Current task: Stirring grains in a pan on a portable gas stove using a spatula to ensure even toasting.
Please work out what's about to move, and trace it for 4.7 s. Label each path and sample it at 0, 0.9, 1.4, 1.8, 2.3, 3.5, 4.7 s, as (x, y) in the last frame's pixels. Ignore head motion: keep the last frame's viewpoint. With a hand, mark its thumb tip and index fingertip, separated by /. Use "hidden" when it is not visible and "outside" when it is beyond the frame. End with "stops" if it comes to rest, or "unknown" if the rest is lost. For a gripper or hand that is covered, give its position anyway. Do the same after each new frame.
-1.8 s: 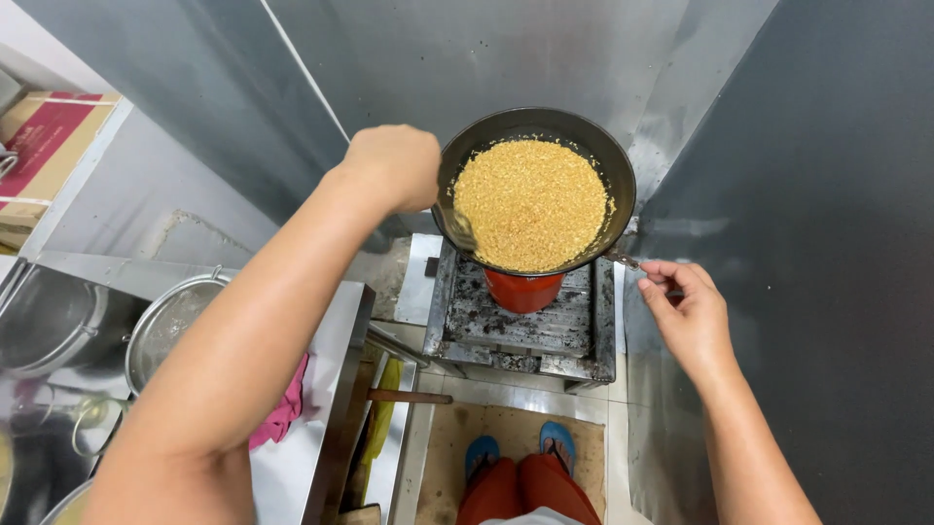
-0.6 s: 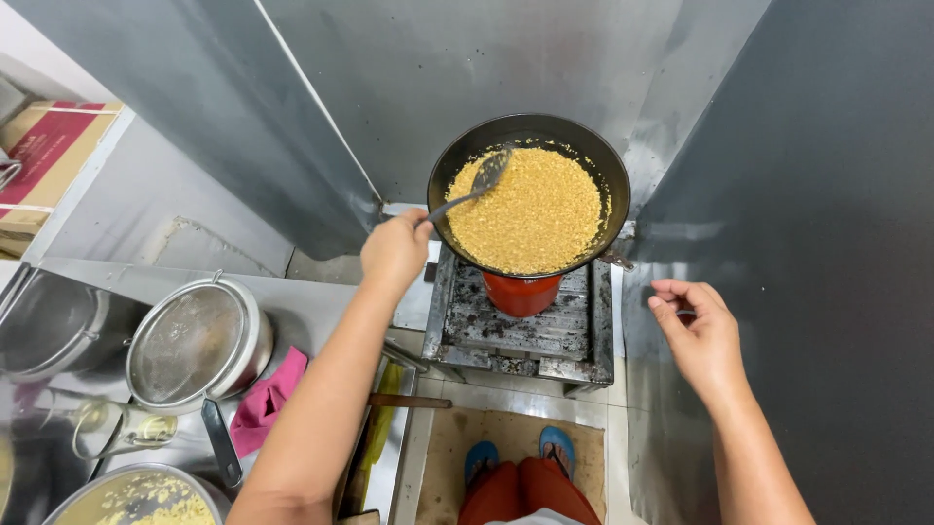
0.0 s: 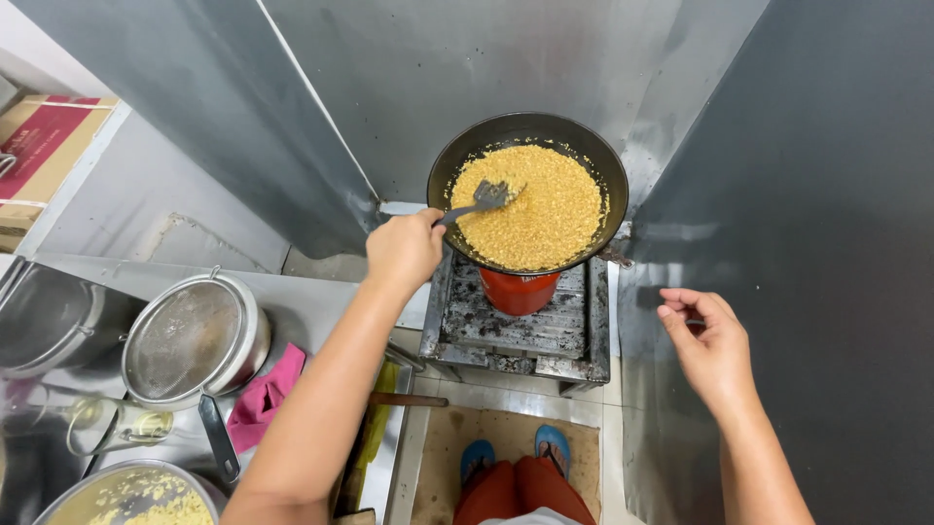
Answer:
dark grey slotted spatula: (461, 211) (496, 223) (489, 233) (448, 213) (495, 235) (440, 173) (471, 208)
left hand: (440, 231)/(441, 222) (482, 249)/(482, 235) (475, 255)/(474, 244) (423, 250)/(428, 238) (476, 269)/(477, 255) (410, 203)/(414, 205) (412, 209)/(419, 221)
right hand: (664, 309)/(666, 297) (656, 316)/(657, 302) (646, 316)/(648, 302) (644, 313)/(645, 300) (632, 307)/(634, 294) (645, 273)/(649, 262) (642, 276)/(644, 263)

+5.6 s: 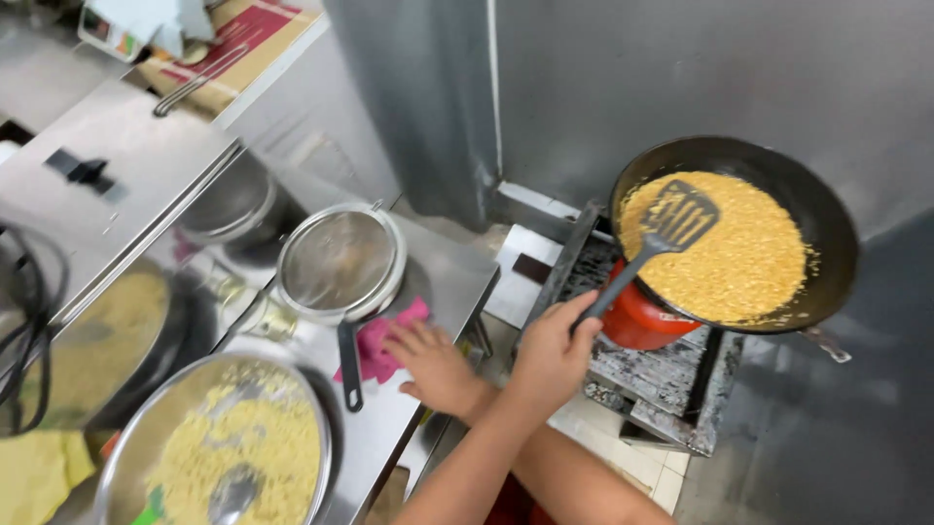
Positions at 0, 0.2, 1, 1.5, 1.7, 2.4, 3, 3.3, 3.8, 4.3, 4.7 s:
dark grey slotted spatula: (633, 267) (640, 265) (650, 260) (649, 267) (648, 249) (654, 267) (710, 249) (665, 220) (657, 257) (672, 237) (657, 236)
pink cloth: (382, 344) (379, 341) (795, 393) (822, 340) (815, 330) stops
left hand: (596, 322)/(599, 296) (592, 327)/(597, 300) (593, 324)/(596, 297) (597, 332)/(599, 304) (601, 310)/(606, 283) (629, 280)/(622, 270) (679, 268)/(678, 259) (616, 237)/(618, 232) (619, 284)/(631, 267) (643, 232)/(638, 243) (634, 217)/(627, 221)
right hand: (402, 390)/(384, 342) (393, 388)/(373, 350) (782, 412)/(796, 387) (839, 341)/(833, 342) (820, 330)/(828, 335) stops

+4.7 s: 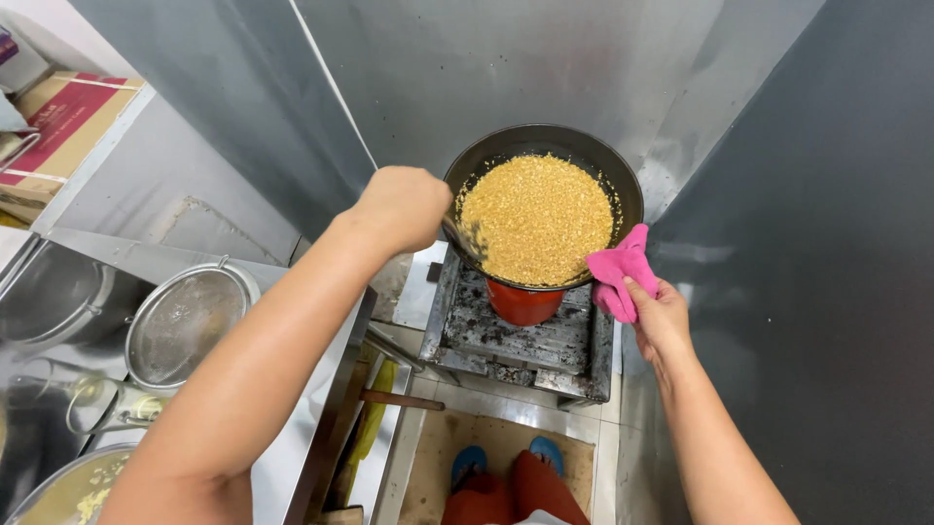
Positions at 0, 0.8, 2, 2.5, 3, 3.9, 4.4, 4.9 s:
dark grey slotted spatula: (452, 230) (522, 233) (441, 193) (482, 152) (545, 175) (466, 132) (447, 161) (487, 256)
left hand: (427, 219)/(423, 224) (507, 257)/(510, 244) (416, 216)/(420, 222) (440, 166)/(449, 160) (490, 160)/(504, 161) (461, 91)/(459, 95) (455, 106)/(457, 99) (450, 266)/(460, 257)

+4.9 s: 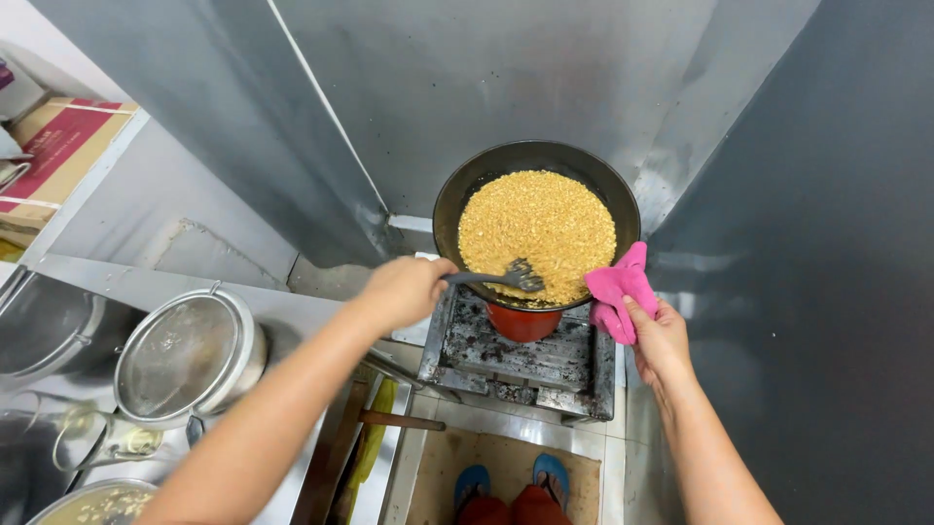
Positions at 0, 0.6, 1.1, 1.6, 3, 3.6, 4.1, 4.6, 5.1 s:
dark grey slotted spatula: (482, 277) (458, 262) (527, 293) (530, 243) (504, 266) (447, 205) (500, 170) (535, 216) (445, 168)
left hand: (443, 288)/(454, 278) (404, 247)/(417, 249) (498, 306)/(507, 304) (508, 285)/(512, 275) (469, 295)/(476, 279) (418, 239)/(420, 241) (458, 183)/(466, 182) (478, 180)/(483, 196) (420, 146)/(420, 159)

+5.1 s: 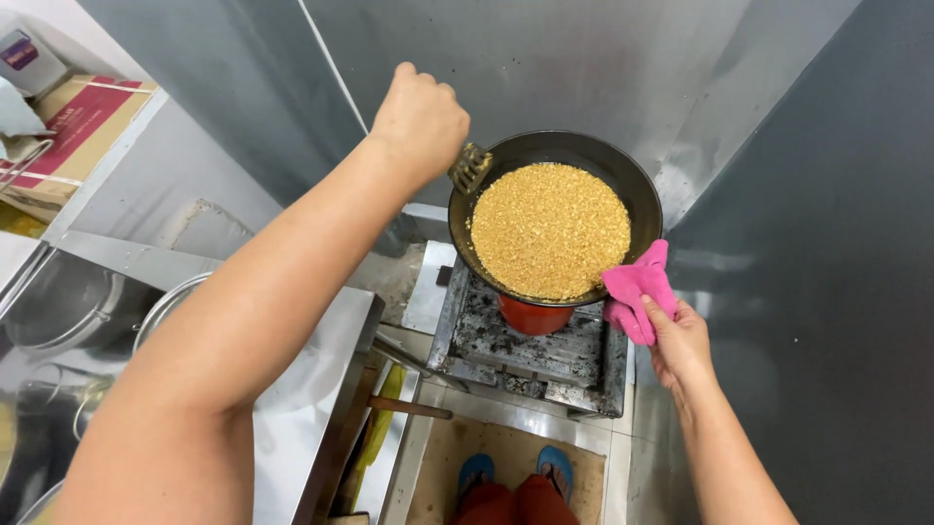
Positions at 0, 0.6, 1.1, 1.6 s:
dark grey slotted spatula: (463, 155) (443, 186) (459, 222) (501, 249)
left hand: (438, 131)/(438, 145) (444, 121)/(441, 128) (430, 169)/(445, 183) (463, 211)/(466, 218)

